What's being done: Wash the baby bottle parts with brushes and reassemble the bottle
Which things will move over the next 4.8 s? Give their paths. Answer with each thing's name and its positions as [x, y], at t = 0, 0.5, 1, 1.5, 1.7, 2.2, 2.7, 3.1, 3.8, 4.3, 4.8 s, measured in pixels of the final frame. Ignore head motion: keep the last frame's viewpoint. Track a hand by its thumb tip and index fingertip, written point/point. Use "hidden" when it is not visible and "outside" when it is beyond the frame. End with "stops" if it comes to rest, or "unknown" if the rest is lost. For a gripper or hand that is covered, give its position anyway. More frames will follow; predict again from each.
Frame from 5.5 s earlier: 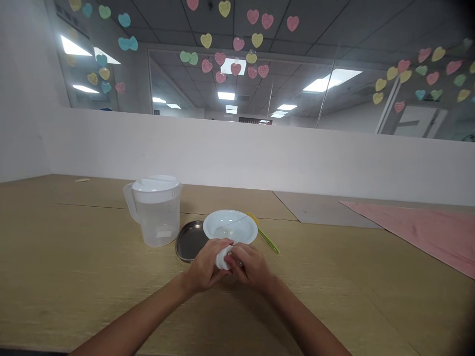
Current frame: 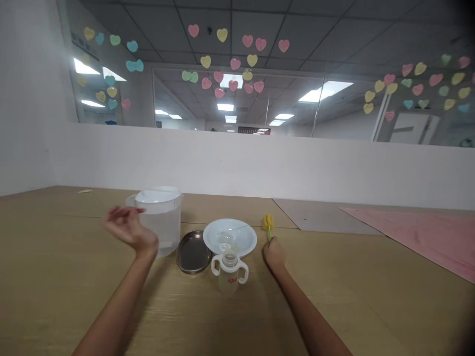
yellow sponge brush with green handle: [269, 232] [275, 227] [256, 210] [245, 209] [245, 210] [258, 206] [245, 210] [248, 208] [251, 209] [248, 209] [246, 209]
clear bottle cap: [225, 238] [225, 238] [225, 238] [225, 238] [225, 238] [225, 238] [225, 238] [225, 238] [225, 238] [223, 231] [219, 198]
weighted straw with clear disc: hidden hidden [233, 212] [227, 204] [232, 205] [233, 206] [231, 204] [234, 204] [188, 242] [192, 246] [197, 249]
left hand: [134, 211]/[123, 206] [227, 242]/[235, 248] [234, 212]/[235, 217] [229, 201]/[228, 206] [231, 203]/[230, 207] [233, 204]/[232, 209] [231, 205]/[227, 210] [233, 204]/[231, 205] [194, 232]/[191, 240] [223, 230]/[225, 226] [219, 196]/[218, 191]
right hand: [270, 243]/[268, 243] [274, 237]/[273, 237] [262, 227]/[260, 225] [255, 227]/[251, 228] [257, 226]/[254, 227] [261, 228]/[254, 228] [251, 229]/[248, 226] stops

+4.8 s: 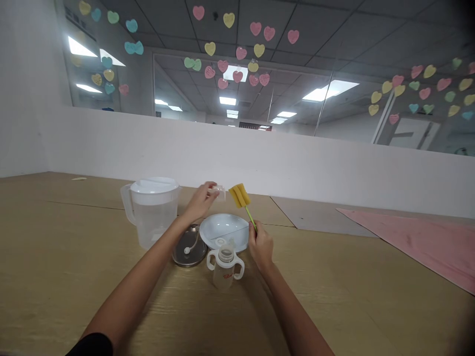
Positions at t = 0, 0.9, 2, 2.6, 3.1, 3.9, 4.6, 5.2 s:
yellow sponge brush with green handle: [245, 206] [232, 214] [246, 206] [234, 215] [240, 211] stops
white screw collar ring: [220, 242] [220, 242] [220, 242] [220, 242] [220, 242] [227, 222] [226, 198] [187, 235]
clear bottle cap: [218, 193] [207, 195] [191, 231] stops
clear silicone nipple: hidden hidden [227, 237] [216, 207] hidden hidden hidden hidden
left hand: [218, 191]/[217, 186] [206, 197]/[205, 186] [231, 238]/[232, 237] [211, 205]/[213, 201] unknown

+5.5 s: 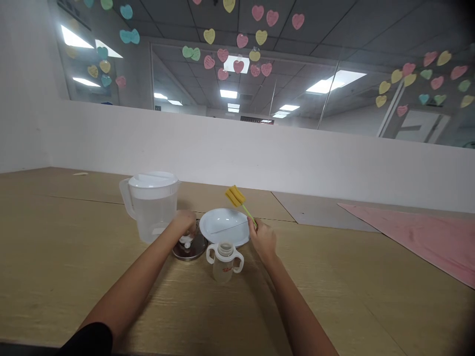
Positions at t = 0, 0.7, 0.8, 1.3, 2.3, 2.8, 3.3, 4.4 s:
baby bottle with white handles: [224, 262] [228, 264] [232, 259] [206, 192] [217, 196] [250, 265] [239, 262] [234, 262]
yellow sponge brush with green handle: [242, 205] [261, 196] [269, 192] [229, 205] [261, 221] [251, 219] [249, 217] [247, 230]
left hand: [199, 234]/[197, 228] [223, 268]/[237, 253] [226, 260]/[241, 245] [213, 194]/[214, 181] [223, 203]/[224, 188] [261, 269]/[249, 251] [242, 270]/[243, 250] [201, 228]/[199, 231]
right hand: [250, 219]/[252, 227] [263, 216]/[263, 214] [268, 216]/[269, 212] [250, 221]/[246, 219] [274, 225]/[272, 229] [258, 233]/[260, 237] [257, 233]/[259, 239] [229, 225]/[230, 228]

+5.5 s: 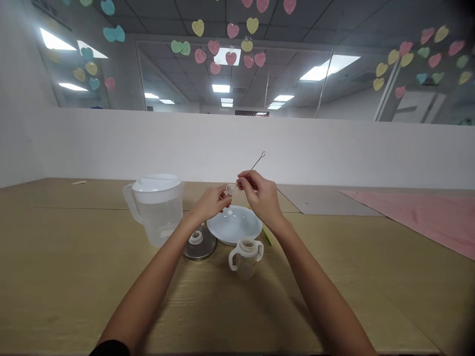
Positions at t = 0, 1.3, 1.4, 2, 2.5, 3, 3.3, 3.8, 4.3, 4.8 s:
weighted straw with clear disc: [228, 199] [244, 208] [244, 208] [234, 208] [235, 215] [239, 212] [235, 208] [243, 210] [246, 202] [244, 203]
thin wire straw brush: [249, 171] [251, 186] [255, 186] [240, 185] [241, 195] [248, 197] [240, 193] [250, 195] [279, 192] [275, 191]
left hand: [229, 200]/[232, 197] [248, 203]/[244, 209] [248, 204]/[246, 209] [239, 204]/[235, 210] [241, 210]/[237, 216] [243, 210]/[241, 214] [240, 200]/[240, 204] [246, 202]/[242, 206] [246, 200]/[239, 207] [241, 201]/[238, 207]
right hand: [242, 180]/[237, 179] [264, 167]/[258, 173] [258, 170]/[255, 166] [248, 176]/[245, 169] [244, 181]/[240, 176] [251, 187]/[249, 183] [242, 190]/[241, 194] [248, 179]/[252, 190] [278, 166]/[285, 188] [287, 160]/[293, 182]

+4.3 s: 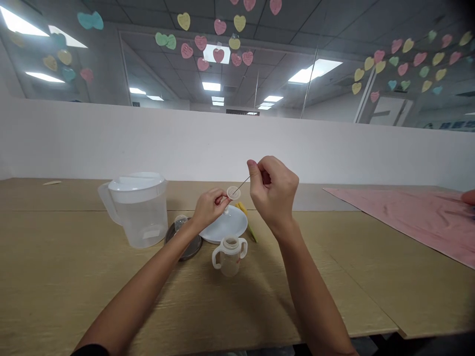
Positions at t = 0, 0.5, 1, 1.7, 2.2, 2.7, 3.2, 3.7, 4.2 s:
weighted straw with clear disc: [229, 200] [227, 201] [226, 205] [229, 203] [228, 198] [223, 196] [220, 220] [219, 213] [234, 220]
left hand: [230, 197]/[224, 204] [225, 199]/[222, 204] [225, 203]/[221, 211] [232, 202]/[229, 207] [228, 199]/[226, 202] [223, 196]/[219, 202] [217, 222]/[215, 224] [225, 205]/[221, 215] [235, 212]/[237, 220]
right hand: [255, 162]/[262, 183] [263, 156]/[270, 178] [251, 165]/[265, 184] [240, 171]/[245, 186] [248, 164]/[251, 184] [270, 154]/[270, 183] [259, 166]/[260, 181] [240, 207]/[243, 205] [224, 192]/[229, 206]

